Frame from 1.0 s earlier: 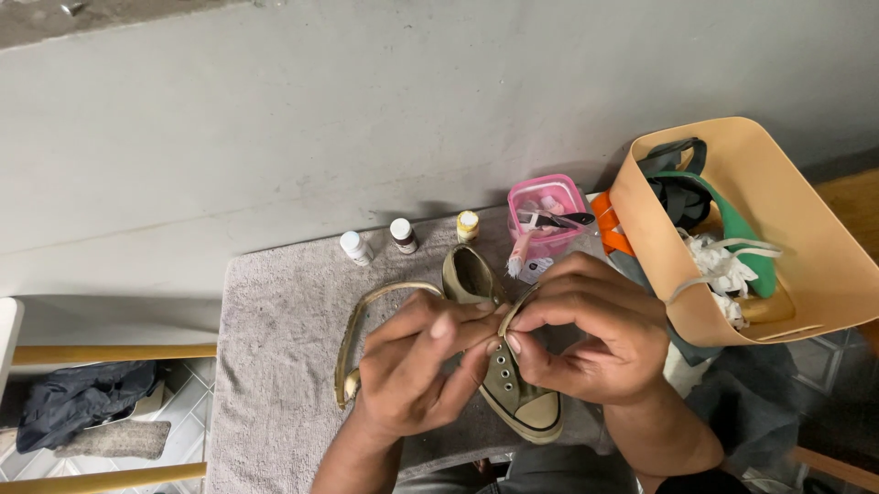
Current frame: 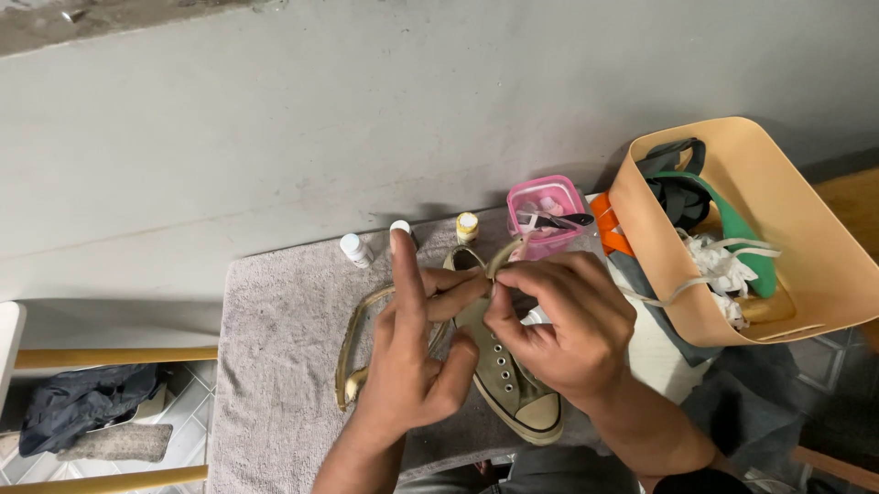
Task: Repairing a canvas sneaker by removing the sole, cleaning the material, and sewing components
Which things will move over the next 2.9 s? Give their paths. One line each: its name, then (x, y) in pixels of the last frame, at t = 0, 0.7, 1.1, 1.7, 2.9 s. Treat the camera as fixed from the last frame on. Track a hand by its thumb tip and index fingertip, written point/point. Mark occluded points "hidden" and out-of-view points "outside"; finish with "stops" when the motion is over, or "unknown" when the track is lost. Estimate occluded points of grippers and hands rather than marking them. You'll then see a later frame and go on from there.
small beige and black rubber strip: (499, 261) (490, 272) (507, 305) (506, 308) (467, 334)
left hand: (459, 332)/(396, 236) (489, 300)/(484, 270) (500, 322)/(499, 307) (486, 321)/(493, 310) (483, 342)/(475, 332)
right hand: (504, 272)/(505, 275) (500, 276)/(499, 279) (516, 312)/(514, 317) (512, 327)/(517, 317) (517, 340)/(502, 319)

